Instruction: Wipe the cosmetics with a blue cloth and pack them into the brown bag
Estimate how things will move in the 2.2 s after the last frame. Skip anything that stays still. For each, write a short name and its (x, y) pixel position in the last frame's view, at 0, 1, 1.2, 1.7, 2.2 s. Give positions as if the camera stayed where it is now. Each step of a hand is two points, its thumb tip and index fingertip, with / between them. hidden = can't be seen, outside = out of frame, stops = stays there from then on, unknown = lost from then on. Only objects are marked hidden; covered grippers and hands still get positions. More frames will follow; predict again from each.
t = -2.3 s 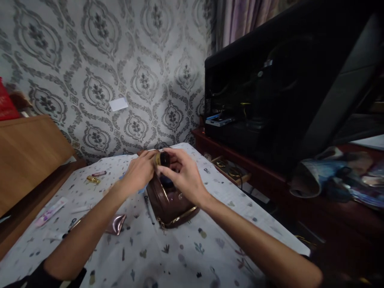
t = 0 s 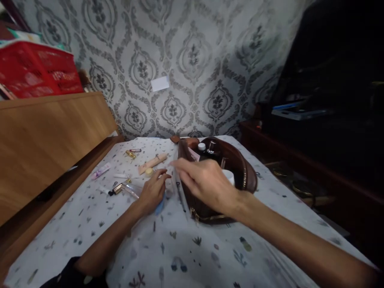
blue cloth: (159, 207) (120, 199) (118, 198) (115, 200) (113, 202)
left hand: (163, 182)/(171, 177) (126, 180)/(125, 182) (123, 179)/(124, 182) (122, 181)/(122, 184) (121, 186)/(123, 184)
right hand: (176, 178)/(168, 178) (148, 214)/(140, 205) (146, 214)/(141, 202) (149, 206)/(146, 196) (155, 197)/(150, 194)

